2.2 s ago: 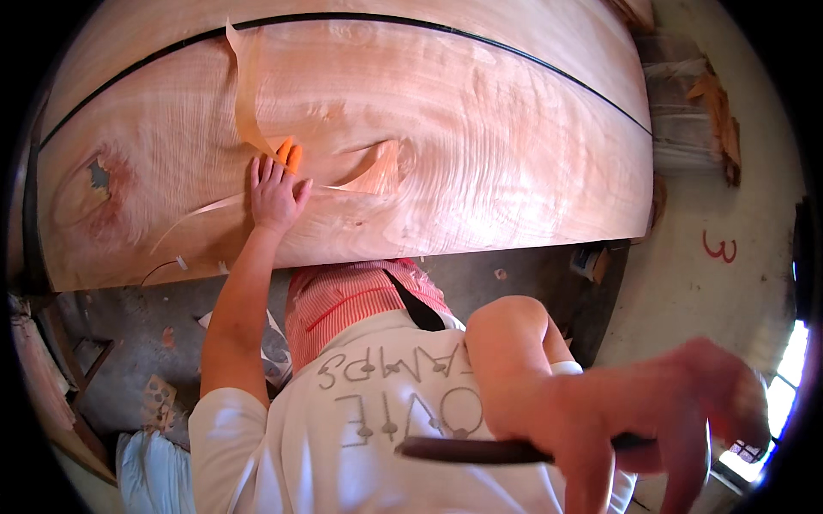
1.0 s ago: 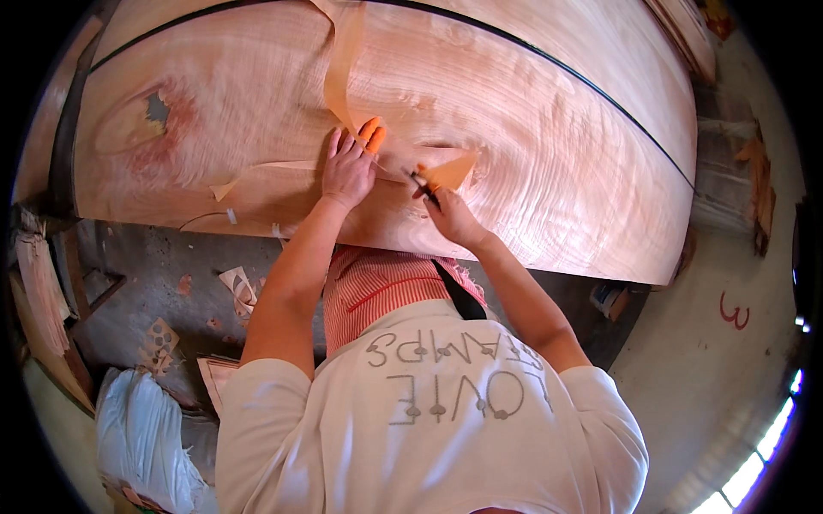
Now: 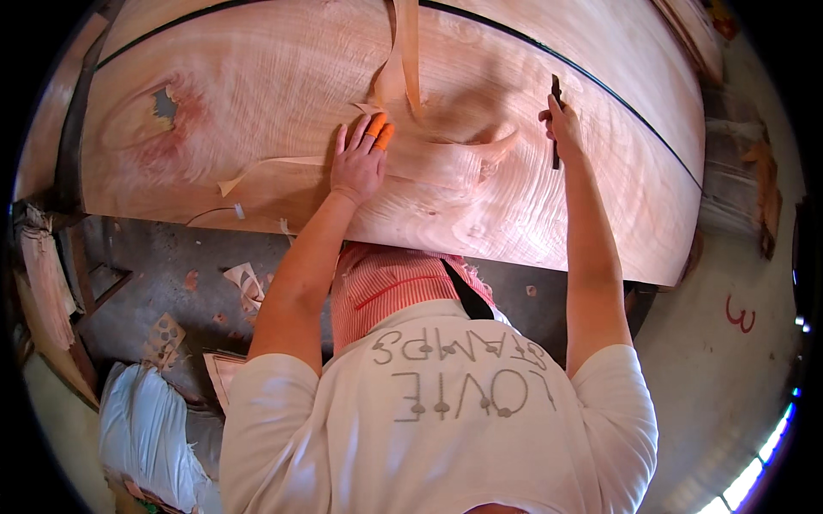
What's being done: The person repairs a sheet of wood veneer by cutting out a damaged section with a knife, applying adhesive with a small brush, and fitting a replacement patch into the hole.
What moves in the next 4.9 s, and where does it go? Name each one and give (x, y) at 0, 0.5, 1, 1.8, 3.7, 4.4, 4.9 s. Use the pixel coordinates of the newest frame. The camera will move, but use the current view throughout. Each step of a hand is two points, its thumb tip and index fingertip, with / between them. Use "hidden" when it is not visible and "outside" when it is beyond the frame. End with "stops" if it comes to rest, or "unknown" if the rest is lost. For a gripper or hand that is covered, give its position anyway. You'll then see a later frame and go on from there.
black knife: (556, 122) (414, 173) (405, 174) (493, 186) (469, 178) (467, 186) (452, 183)
left hand: (384, 151)/(390, 128) (381, 152)/(387, 127) (386, 154)/(386, 127) (392, 163)/(386, 130) (423, 172)/(437, 153) (421, 169)/(434, 151) (367, 122)/(369, 118)
right hand: (552, 99)/(550, 101) (424, 193)/(420, 169) (415, 195)/(414, 180) (527, 190)/(516, 187) (478, 203)/(480, 194) (464, 197)/(471, 175) (461, 196)/(458, 174)

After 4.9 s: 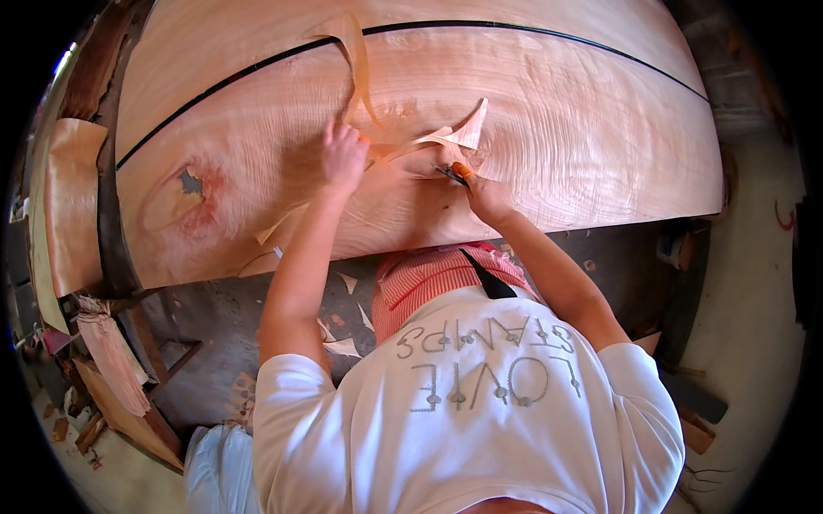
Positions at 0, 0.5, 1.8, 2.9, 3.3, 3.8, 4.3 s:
black knife: (457, 176) (458, 177) hidden hidden hidden (530, 195) (473, 175)
long thin veneer strip: (359, 109) (266, 307) hidden hidden hidden hidden hidden
white tape strip: hidden hidden hidden hidden hidden (516, 183) (466, 179)
left hand: (360, 147)/(362, 143) (269, 356)/(264, 349) (441, 215)/(437, 174) (450, 216)/(447, 179) (449, 213)/(445, 176) (457, 214)/(456, 178) (456, 215)/(456, 179)

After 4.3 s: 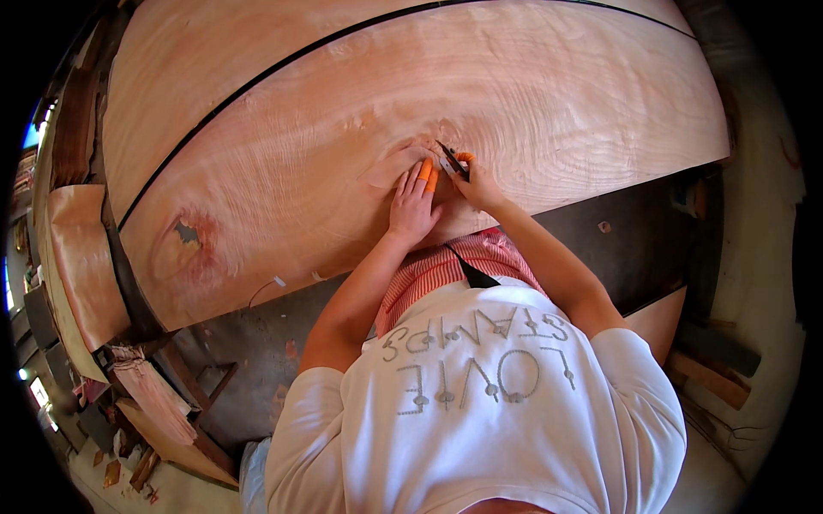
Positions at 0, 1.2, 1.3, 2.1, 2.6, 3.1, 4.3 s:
black knife: (453, 161) (432, 140) (430, 139) (396, 152) (374, 161) (418, 159) (527, 168)
white tape strip: (446, 167) (413, 152) (413, 152) (385, 171) (401, 178) (414, 184) (431, 196)
left hand: (442, 207)/(433, 171) (423, 191)/(413, 167) (417, 184)/(410, 165) (398, 206)/(390, 186) (384, 196)/(367, 176) (408, 202)/(397, 180) (348, 223)/(309, 211)
right hand: (453, 174)/(457, 159) (427, 159)/(429, 161) (426, 159)/(429, 162) (398, 169)/(397, 162) (380, 172)/(386, 158) (424, 174)/(426, 167) (537, 168)/(527, 147)

